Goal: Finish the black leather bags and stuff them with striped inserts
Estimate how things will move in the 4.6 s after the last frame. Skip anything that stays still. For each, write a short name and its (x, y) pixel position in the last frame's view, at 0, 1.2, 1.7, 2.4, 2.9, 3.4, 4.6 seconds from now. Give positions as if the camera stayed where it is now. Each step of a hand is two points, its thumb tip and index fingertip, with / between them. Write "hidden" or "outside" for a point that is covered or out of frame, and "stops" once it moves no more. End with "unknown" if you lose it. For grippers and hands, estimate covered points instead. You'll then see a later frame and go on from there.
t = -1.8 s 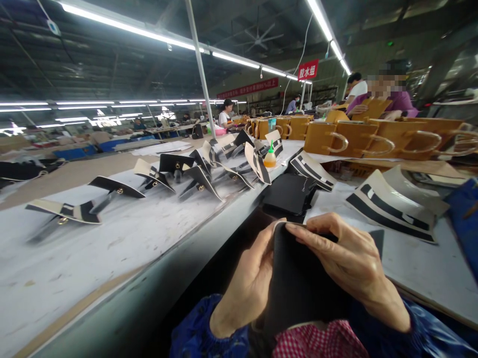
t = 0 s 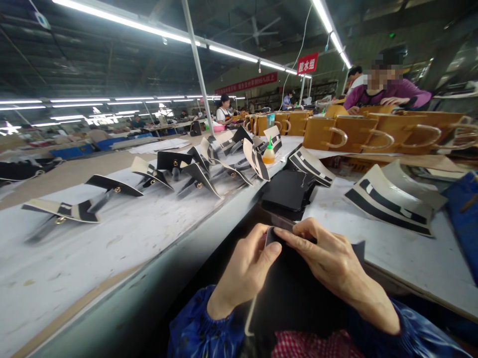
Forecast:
black leather bag panel with handle: (299, 286) (284, 258) (290, 262) (284, 240) (288, 247) (314, 240) (315, 245)
left hand: (281, 238)/(284, 236) (252, 242)/(263, 240) (255, 249)/(265, 244) (257, 232)/(261, 235) (256, 243)/(260, 249) (255, 236)/(260, 233) (285, 228)/(288, 217)
right hand: (301, 237)/(273, 228) (298, 226)/(300, 228) (299, 224)/(289, 224) (296, 226)/(291, 218) (333, 215)/(333, 220) (353, 214)/(364, 213) (338, 210)/(344, 217)

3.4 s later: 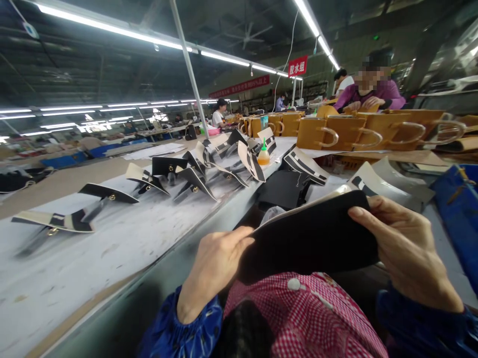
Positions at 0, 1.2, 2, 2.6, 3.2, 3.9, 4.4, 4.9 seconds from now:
black leather bag panel with handle: (308, 239) (309, 244) (310, 251) (304, 255) (309, 257) (308, 258) (300, 248) (294, 255)
left hand: (250, 237)/(256, 235) (280, 228)/(282, 217) (289, 230)/(296, 214) (284, 232)/(291, 230) (285, 239)/(289, 243) (295, 229)/(303, 221) (288, 218)/(289, 221) (289, 217)/(293, 212)
right hand: (343, 211)/(354, 210) (328, 208)/(335, 214) (327, 213)/(332, 224) (317, 220)/(318, 223) (325, 218)/(330, 231) (316, 223)/(319, 233) (309, 213)/(302, 218) (304, 213)/(307, 222)

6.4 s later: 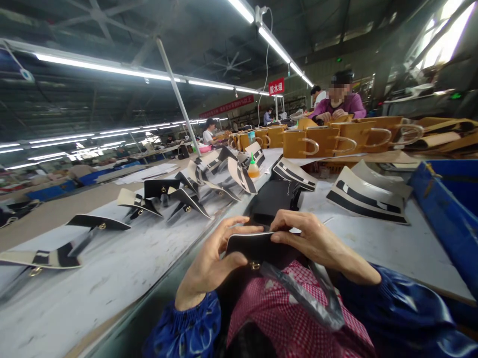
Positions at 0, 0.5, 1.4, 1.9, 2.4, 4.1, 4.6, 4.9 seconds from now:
black leather bag panel with handle: (267, 253) (277, 260) (256, 274) (285, 278) hidden hidden hidden hidden
cream and black striped bag panel with handle: (40, 259) (40, 259) (40, 259) (40, 259) (40, 259) outside (103, 271) (173, 262)
black leather lining sheet: hidden hidden hidden hidden hidden hidden (281, 247) (299, 274)
left hand: (242, 256)/(247, 220) (247, 231)/(248, 233) (227, 236)/(224, 239) (235, 224)/(231, 239) (218, 229)/(220, 244) (34, 237)/(11, 244) unknown
right hand: (270, 234)/(275, 238) (260, 238)/(265, 232) (261, 258)/(266, 245) (319, 259)/(319, 259) unknown

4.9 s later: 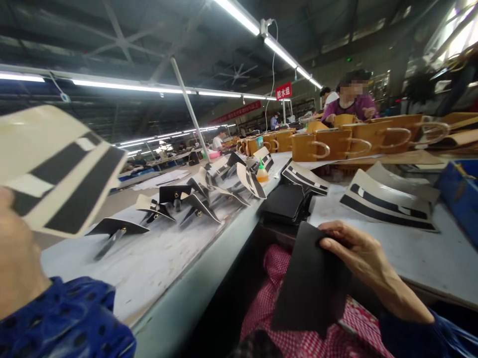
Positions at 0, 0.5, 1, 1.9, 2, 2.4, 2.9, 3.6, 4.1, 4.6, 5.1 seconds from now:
cream and black striped bag panel with handle: (196, 261) (278, 255) (269, 262) (272, 253) (272, 253) (273, 252) (274, 254) (270, 260) (284, 253) (279, 258) (274, 255)
black leather lining sheet: (312, 280) (325, 292) (313, 299) (301, 304) (301, 303) (303, 303) (304, 306) (304, 315) (296, 298) (296, 304) (287, 293)
right hand: (319, 241)/(316, 236) (327, 254)/(323, 253) (297, 257)/(286, 251) (290, 256)/(272, 252) (290, 256)/(273, 252) (291, 256)/(275, 252) (289, 256)/(272, 249) (290, 259)/(272, 254) (288, 259)/(286, 247) (292, 252)/(296, 260) (293, 248)/(293, 247)

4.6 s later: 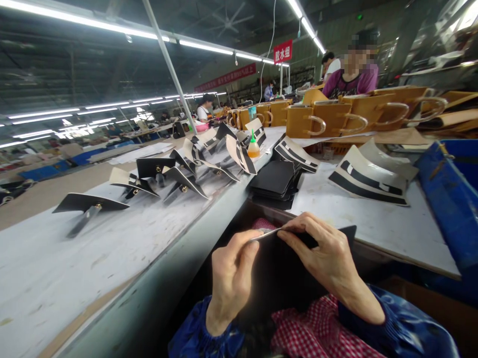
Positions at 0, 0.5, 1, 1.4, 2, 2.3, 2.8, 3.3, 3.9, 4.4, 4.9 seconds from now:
cream and black striped bag panel with handle: (267, 233) (263, 230) (258, 232) (321, 218) (292, 201) (298, 204) (305, 197) (304, 198) (315, 198) (315, 197) (304, 199)
black leather lining sheet: (282, 276) (274, 266) (280, 261) (301, 251) (273, 241) (288, 245) (303, 233) (299, 246) (309, 247) (310, 243) (308, 248)
left hand: (252, 240)/(260, 234) (237, 241)/(245, 236) (238, 241)/(244, 238) (250, 233)/(254, 225) (241, 233)/(249, 229) (249, 241)/(261, 234) (248, 234)/(255, 231) (264, 228)/(271, 220) (285, 227)/(291, 219) (283, 222)/(291, 213) (289, 221)/(296, 213)
right hand: (282, 228)/(286, 235) (283, 223)/(283, 222) (279, 221)/(271, 226) (269, 224)/(263, 226) (322, 211)/(325, 219) (327, 210)/(329, 213) (332, 209)/(336, 206) (329, 212)/(333, 208) (332, 211)/(335, 212) (333, 209)/(347, 224) (315, 212)/(328, 227)

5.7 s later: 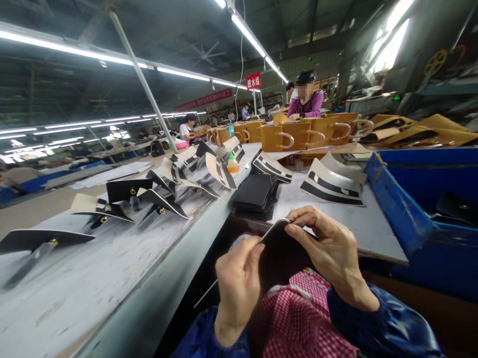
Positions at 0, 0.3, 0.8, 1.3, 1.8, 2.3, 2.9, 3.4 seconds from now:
cream and black striped bag panel with handle: (273, 227) (273, 226) (278, 231) (280, 243) (243, 278) (250, 267) (231, 233) (211, 237)
black leather lining sheet: (278, 261) (278, 260) (280, 261) (260, 264) (222, 277) hidden hidden hidden
left hand: (258, 245)/(266, 246) (260, 243)/(271, 239) (277, 231)/(281, 238) (238, 214)/(240, 221) (216, 238)/(235, 209) (235, 233)/(238, 231) (224, 266)/(222, 237) (212, 254)/(208, 240)
right hand: (287, 224)/(294, 234) (287, 225)/(294, 234) (280, 232)/(290, 245) (298, 216)/(281, 221) (255, 230)/(259, 233) (237, 238)/(237, 233) (259, 195)/(265, 201) (234, 227)/(248, 215)

